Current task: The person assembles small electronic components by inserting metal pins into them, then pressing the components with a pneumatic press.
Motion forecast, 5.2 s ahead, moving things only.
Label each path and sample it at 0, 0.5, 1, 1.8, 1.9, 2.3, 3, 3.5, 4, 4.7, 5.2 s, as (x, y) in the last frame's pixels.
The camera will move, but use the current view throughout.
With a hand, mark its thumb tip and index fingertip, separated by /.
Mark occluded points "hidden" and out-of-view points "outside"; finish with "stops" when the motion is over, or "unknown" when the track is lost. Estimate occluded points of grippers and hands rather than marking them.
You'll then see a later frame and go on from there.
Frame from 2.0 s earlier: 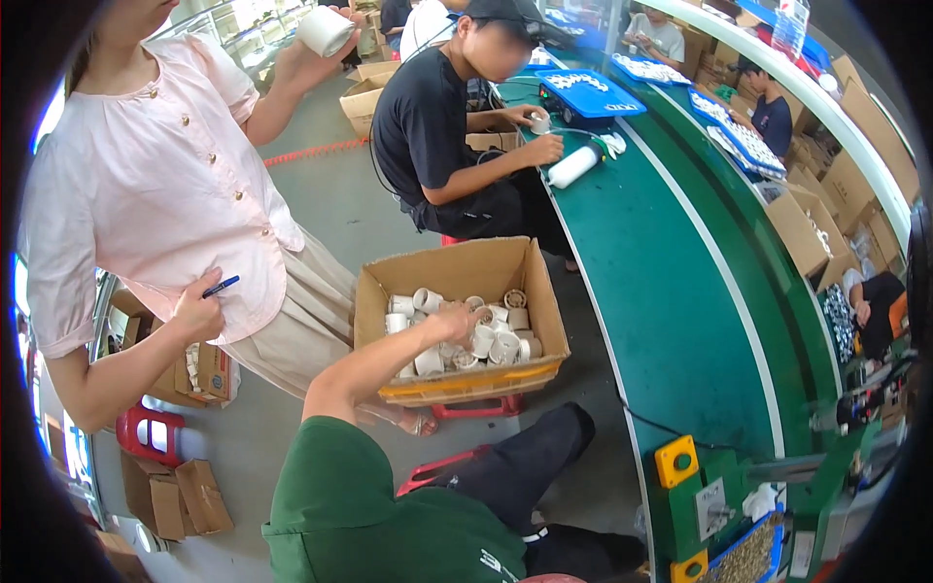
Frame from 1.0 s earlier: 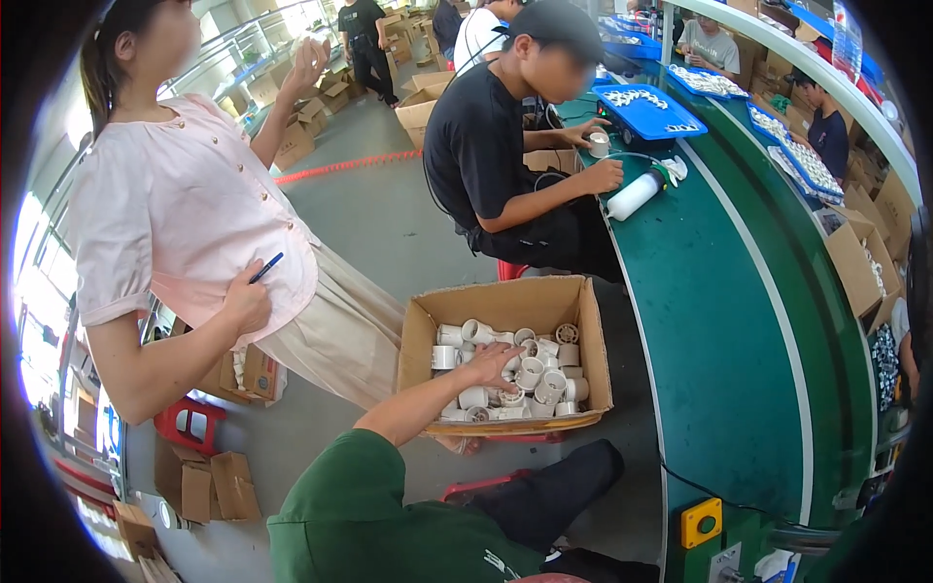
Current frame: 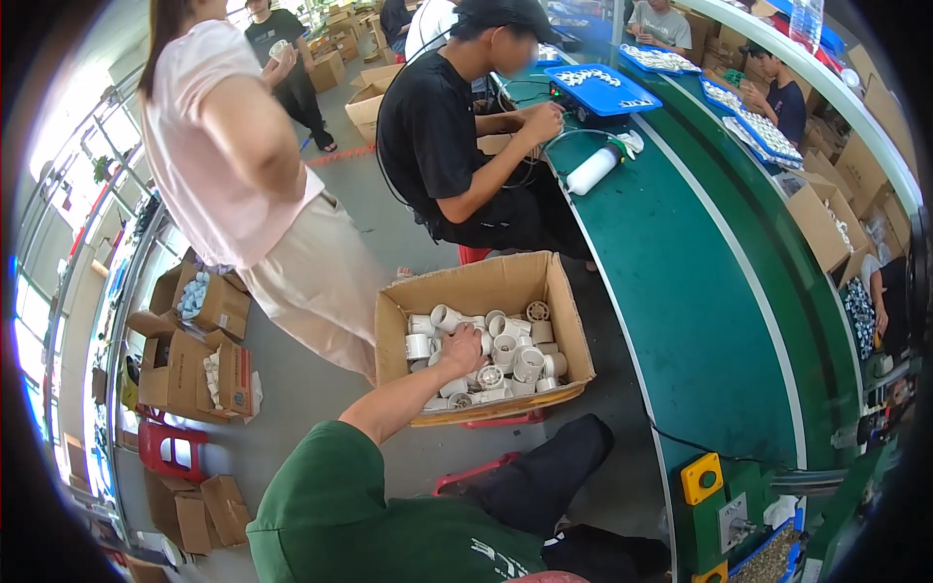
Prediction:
white plastic lamp socket with wire: hidden (469, 340) (453, 328) (476, 315) (497, 334) (658, 448) (704, 552) (717, 549) (712, 546) (745, 500) (763, 510)
left hand: (484, 361)/(475, 336) (476, 357)/(469, 334) (462, 354)/(461, 328) (487, 323)/(473, 291) (494, 332)/(495, 305) (645, 467)/(659, 408) (667, 561)/(711, 524) (679, 550)/(715, 511) (670, 537)/(725, 510) (757, 462)/(752, 464) (781, 471)/(777, 476)
right hand: outside outside outside outside outside outside outside (702, 568)/(707, 561) (684, 556)/(697, 554) (705, 582)/(709, 582) outside

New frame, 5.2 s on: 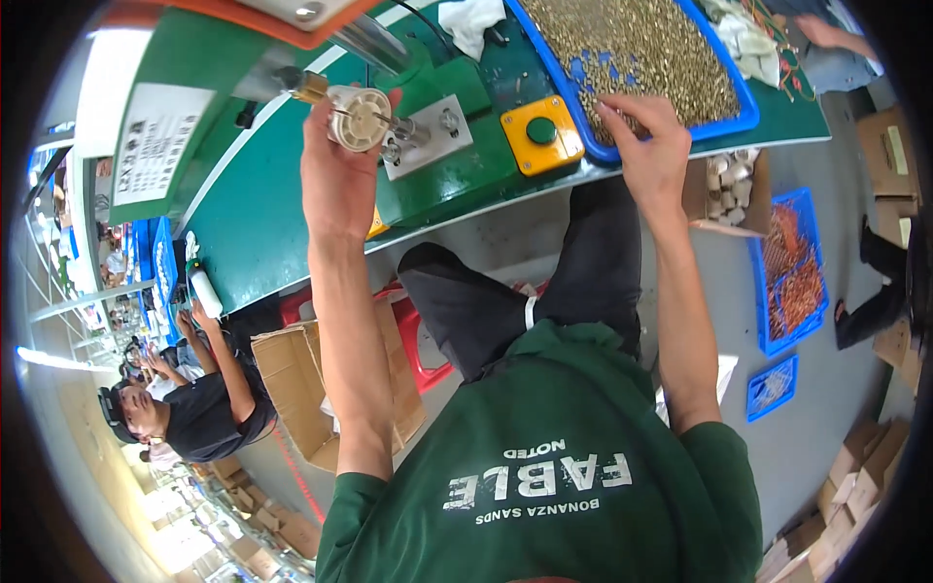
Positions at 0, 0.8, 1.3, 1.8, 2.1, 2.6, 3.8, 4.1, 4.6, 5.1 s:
white plastic lamp socket with wire: (359, 118) (353, 113) (377, 121) (384, 128) stops
left hand: (318, 104)/(349, 88) (325, 94)/(345, 84) (408, 130)/(373, 100) (388, 233)/(364, 218) (391, 229)/(364, 217) (404, 221)/(363, 214) (411, 214)/(351, 207) stops
right hand: (605, 113)/(609, 101) (596, 112)/(600, 97) (599, 119)/(600, 108) (571, 144)/(569, 133) (568, 163)/(561, 149) (567, 141)/(563, 131) (411, 110)/(425, 89) (412, 104)/(417, 90) (427, 93)/(428, 83) (444, 94)/(442, 72)

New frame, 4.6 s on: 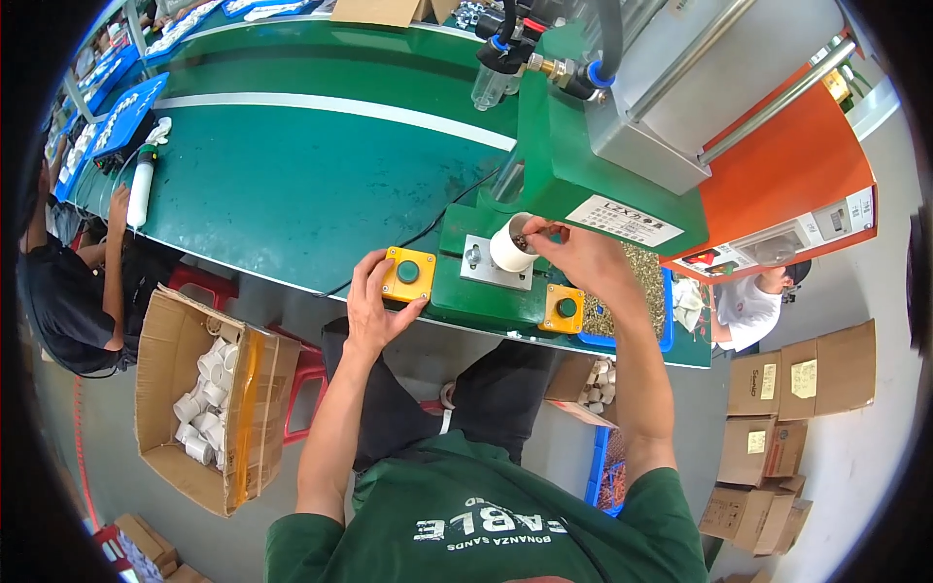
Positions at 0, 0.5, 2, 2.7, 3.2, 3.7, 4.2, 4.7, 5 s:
white plastic lamp socket with wire: (515, 242) (515, 242) (522, 232) (253, 194) (253, 194) (253, 194) (253, 194) hidden hidden
white plastic lamp socket with wire: hidden hidden hidden hidden hidden (182, 290) (389, 236) (478, 211) (487, 209)
left hand: (423, 295)/(391, 258) (422, 296)/(391, 259) (506, 235)/(486, 199) (172, 286)/(168, 289) (239, 381)/(216, 357) (166, 296)/(183, 271) (341, 215)/(396, 211) (453, 184)/(466, 189) (466, 176)/(474, 177)
right hand: (536, 238)/(535, 229) (553, 250)/(556, 234) (594, 303)/(597, 301) (621, 289)/(622, 289) (614, 282)/(617, 281) (614, 290)/(616, 290) (574, 311)/(583, 299) (603, 302)/(611, 296) (598, 300)/(604, 295)

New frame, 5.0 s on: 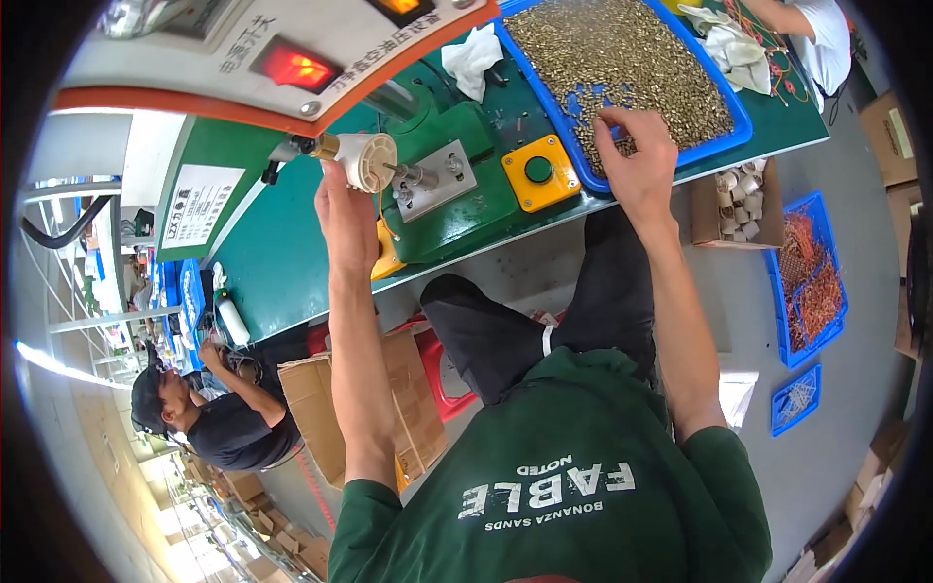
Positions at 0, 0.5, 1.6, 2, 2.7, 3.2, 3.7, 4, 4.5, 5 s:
white plastic lamp socket with wire: (364, 162) (369, 157) (398, 174) stops
left hand: (319, 163)/(356, 137) (360, 158)/(352, 136) (412, 256)/(383, 252) (423, 253)/(380, 251) (419, 249)/(369, 246) (423, 247)/(370, 242) (431, 248)/(395, 250) (425, 253)/(391, 257) (450, 182)/(396, 155) (436, 169)/(396, 149)
right hand: (604, 125)/(604, 115) (603, 125)/(605, 117) (561, 186)/(553, 169) (557, 160)/(559, 150) (434, 142)/(439, 120) (423, 148)/(429, 127) (564, 170)/(565, 154) (569, 182)/(565, 167) (564, 119)/(575, 103) (567, 120)/(581, 109)

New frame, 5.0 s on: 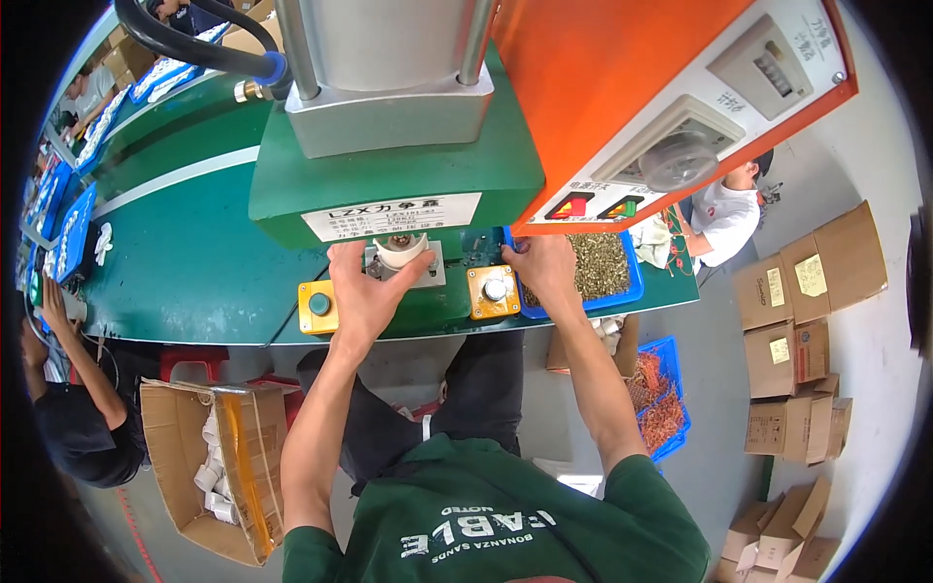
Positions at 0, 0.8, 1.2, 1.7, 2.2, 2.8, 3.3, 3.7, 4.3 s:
white plastic lamp socket with wire: (401, 251) (225, 308) (207, 296) (192, 288) stops
white plastic lamp socket with wire: hidden hidden hidden hidden hidden (272, 276) (379, 226) (381, 224) (401, 246)
left hand: (417, 256)/(394, 223) (243, 310)/(216, 305) (221, 293)/(191, 293) (155, 346)/(148, 351) (232, 435)/(209, 425) (258, 281)/(266, 245) (345, 211)/(365, 192) (345, 207)/(362, 191) (389, 277)/(378, 239)
right hand: (507, 251)/(522, 246) (537, 263)/(551, 250) (489, 256)/(487, 242) (501, 244)/(500, 237) (504, 225)/(501, 221) (522, 242)/(519, 235) (521, 264)/(524, 256) (519, 262)/(523, 253) (512, 304)/(504, 288)

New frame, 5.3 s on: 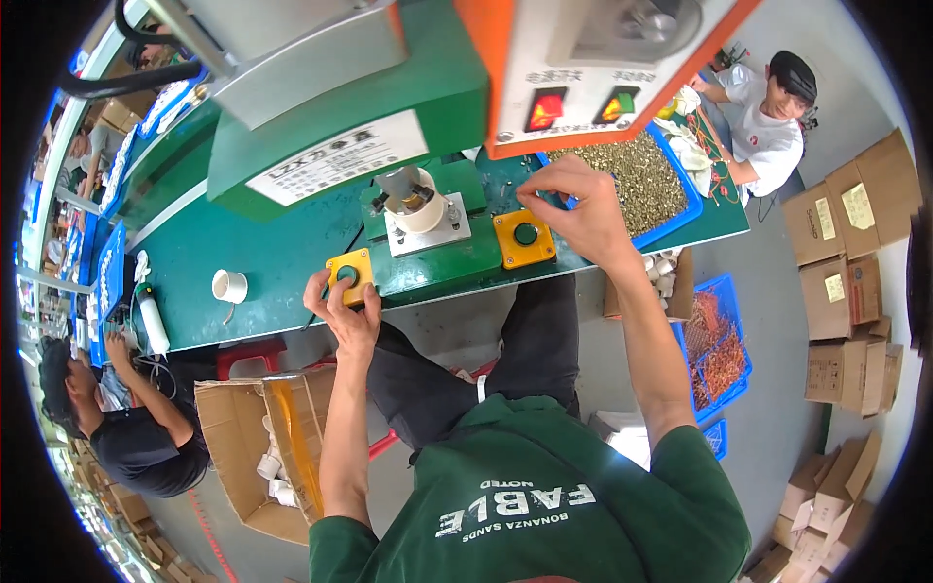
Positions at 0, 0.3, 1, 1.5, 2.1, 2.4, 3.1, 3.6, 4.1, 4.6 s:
white plastic lamp socket with wire: (414, 204) (414, 204) (414, 204) (414, 204) (414, 204) (414, 204) (402, 196) (240, 262) (248, 261) (248, 261)
left hand: (365, 281)/(344, 278) (367, 279)/(344, 275) (375, 280)/(346, 275) (382, 278)/(350, 272) (367, 279)/(353, 288) (356, 279)/(346, 272) (415, 199)/(379, 171) (249, 263)/(226, 260) (244, 402)/(235, 404) (234, 273)/(219, 263)
right hand: (532, 200)/(529, 192) (476, 191)/(472, 179) (428, 193)/(436, 180) (432, 192)/(439, 175) (528, 248)/(532, 236) (521, 234)/(530, 226) (510, 177)/(509, 175) (566, 175)/(565, 164) (599, 191)/(598, 181) (583, 187)/(585, 179)

